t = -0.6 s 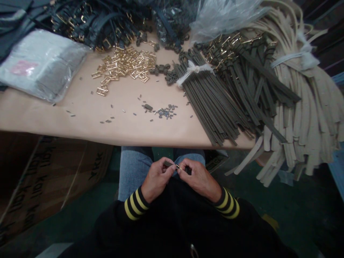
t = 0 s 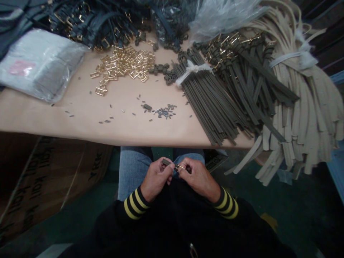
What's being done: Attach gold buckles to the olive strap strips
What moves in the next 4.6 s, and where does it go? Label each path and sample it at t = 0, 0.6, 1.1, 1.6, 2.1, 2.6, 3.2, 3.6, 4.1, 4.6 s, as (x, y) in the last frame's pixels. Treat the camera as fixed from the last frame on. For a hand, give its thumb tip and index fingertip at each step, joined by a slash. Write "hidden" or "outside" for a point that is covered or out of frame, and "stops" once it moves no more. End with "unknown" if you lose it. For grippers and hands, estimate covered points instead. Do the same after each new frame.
olive strap strip: (167, 163) (168, 165) (168, 164) (176, 173) (177, 180) (176, 181) (179, 172) (182, 173) (182, 178) (181, 178)
gold buckle: (179, 167) (180, 167) (176, 169) (182, 173) (179, 176) (176, 178) (174, 174) (174, 174) (172, 177) (162, 175)
left hand: (175, 163)/(173, 168) (177, 167)/(173, 168) (175, 167)/(173, 168) (175, 171)/(180, 173) (179, 178)/(176, 180) (175, 184)/(174, 182) (175, 172)/(168, 172) (175, 172)/(172, 166) (175, 180)/(167, 175) (176, 176)/(171, 178)
right hand: (180, 169)/(182, 174) (178, 166)/(180, 171) (173, 169)/(177, 167) (178, 172)/(180, 172) (176, 176)/(177, 175) (176, 178)/(178, 176) (175, 175)/(174, 173) (175, 176)/(175, 173) (179, 181)/(180, 181) (183, 179)/(179, 179)

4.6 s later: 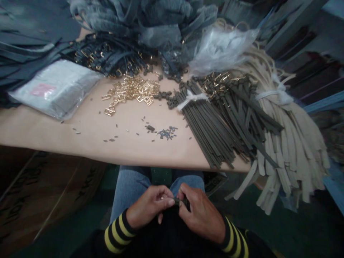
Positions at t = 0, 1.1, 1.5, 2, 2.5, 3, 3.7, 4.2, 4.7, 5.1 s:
olive strap strip: (182, 202) (174, 173) (168, 177) (175, 190) (173, 191) (171, 191) (168, 191) (171, 193) (172, 192) (173, 197)
gold buckle: (163, 198) (152, 180) (154, 183) hidden hidden hidden hidden hidden (153, 194) (155, 198)
olive keeper loop: hidden (167, 106) (171, 171) (177, 191) (172, 190) (170, 191) (170, 192) (168, 193) (166, 194) (168, 198)
left hand: (177, 200)/(172, 201) (159, 176)/(159, 183) (162, 179)/(161, 186) (169, 191)/(166, 197) (168, 191)/(167, 198) (167, 191)/(168, 195) (168, 195)/(170, 190) (168, 196)/(168, 193) (164, 193)/(160, 194) (165, 197)/(160, 197)
right hand: (184, 203)/(179, 203) (170, 106)/(169, 108) (176, 168)/(168, 171) (179, 191)/(177, 192) (175, 194)/(169, 188) (173, 192)/(170, 193) (167, 196)/(173, 197) (169, 198)/(171, 201) (174, 194)/(171, 182) (166, 205)/(163, 195)

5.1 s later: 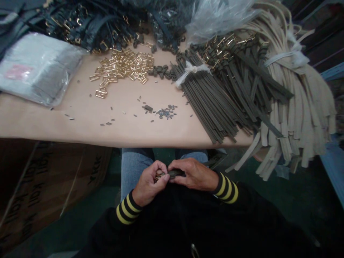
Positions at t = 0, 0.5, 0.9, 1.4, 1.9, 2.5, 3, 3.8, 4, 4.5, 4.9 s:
olive strap strip: (176, 173) (185, 160) (188, 173) (189, 177) (186, 178) (195, 162) (261, 100) (263, 97) (264, 96) (267, 93) (267, 93)
gold buckle: (159, 176) (156, 165) (163, 170) (166, 176) (169, 178) (179, 163) (265, 46) hidden hidden hidden hidden
olive keeper loop: (171, 174) (166, 165) (174, 170) (179, 177) (180, 180) hidden hidden hidden hidden hidden hidden
olive strap strip: hidden hidden hidden hidden hidden hidden hidden (213, 82) (223, 112) (182, 171) (190, 177)
left hand: (169, 174)/(163, 174) (166, 164)/(160, 165) (174, 170)/(169, 170) (178, 176)/(175, 176) (178, 180)/(176, 179) (185, 162)/(184, 158) (149, 114)/(151, 114) (149, 115)/(151, 115) (153, 117)/(155, 119) (174, 155)/(169, 160) (164, 151)/(161, 156)
right hand: (170, 181)/(167, 172) (210, 163)/(210, 157) (192, 179)/(193, 176) (184, 184)/(185, 182) (185, 179)/(187, 186) (194, 161)/(193, 167) (263, 45)/(265, 46) (212, 65)/(212, 76) (206, 100)/(212, 115) (179, 174)/(180, 171) (184, 175)/(183, 173)

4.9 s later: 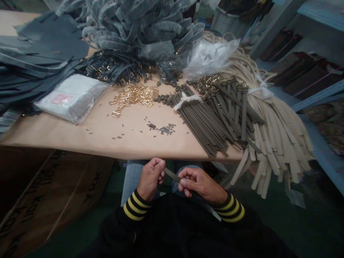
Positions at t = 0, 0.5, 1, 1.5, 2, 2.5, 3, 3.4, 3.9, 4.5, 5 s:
olive strap strip: (185, 185) (211, 166) (183, 184) (184, 186) (181, 183) (181, 176) (176, 179) (179, 178) (173, 178) (185, 166) (185, 164)
left hand: (164, 161)/(161, 166) (170, 174)/(168, 175) (171, 171)/(170, 184) (175, 175)/(173, 175) (173, 178)/(174, 179) (175, 188)/(177, 190) (168, 169)/(170, 172) (167, 172)/(169, 174) (167, 171)/(168, 173) (156, 120)/(158, 121) (164, 101)/(166, 103)
right hand: (180, 181)/(180, 181) (213, 163)/(208, 164) (177, 183)/(177, 184) (175, 184)/(176, 184) (175, 180)/(175, 180) (176, 175)/(178, 175) (173, 178)/(174, 180) (176, 181)/(171, 179) (173, 180)/(173, 182) (177, 163)/(177, 169) (177, 162)/(176, 168)

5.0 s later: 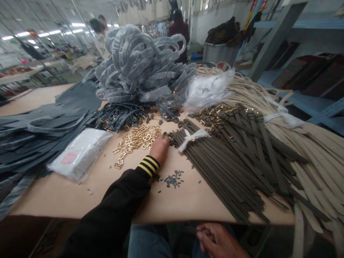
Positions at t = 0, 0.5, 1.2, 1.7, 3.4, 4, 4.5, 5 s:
olive strap strip: (207, 233) (207, 255) outside outside (191, 203) (193, 209) (195, 214) (200, 237)
olive keeper loop: (166, 136) (177, 210) outside outside hidden hidden hidden hidden
gold buckle: hidden hidden hidden hidden hidden (152, 147) (162, 195) (187, 249)
left hand: (169, 143)/(171, 144) (178, 215)/(172, 203) outside outside (154, 150)/(156, 151) (148, 153)/(153, 153) (164, 192)/(163, 190) (187, 250)/(182, 240)
right hand: (195, 232)/(195, 238) outside outside outside (191, 206)/(194, 219) unknown

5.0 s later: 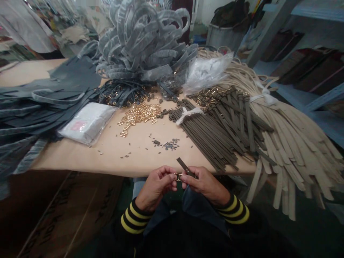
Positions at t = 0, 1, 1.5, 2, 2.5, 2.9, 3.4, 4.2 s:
olive strap strip: (189, 171) (195, 174) (196, 176) (197, 181) (194, 189) (198, 187) stops
gold buckle: (179, 177) (183, 184) (185, 186) (190, 192) (193, 206) (187, 196) stops
left hand: (179, 175)/(176, 174) (178, 185)/(179, 182) (181, 191)/(186, 185) (189, 198)/(194, 197) (195, 199)/(191, 201) (185, 193)/(183, 196) (190, 197)/(189, 201) (188, 195)/(187, 201)
right hand: (180, 176)/(183, 184) (186, 181)/(188, 180) (187, 181)/(188, 183) (189, 186)/(186, 187) (187, 195)/(189, 196) (189, 191)/(189, 194) (187, 194)/(188, 194) (189, 194)/(190, 197)

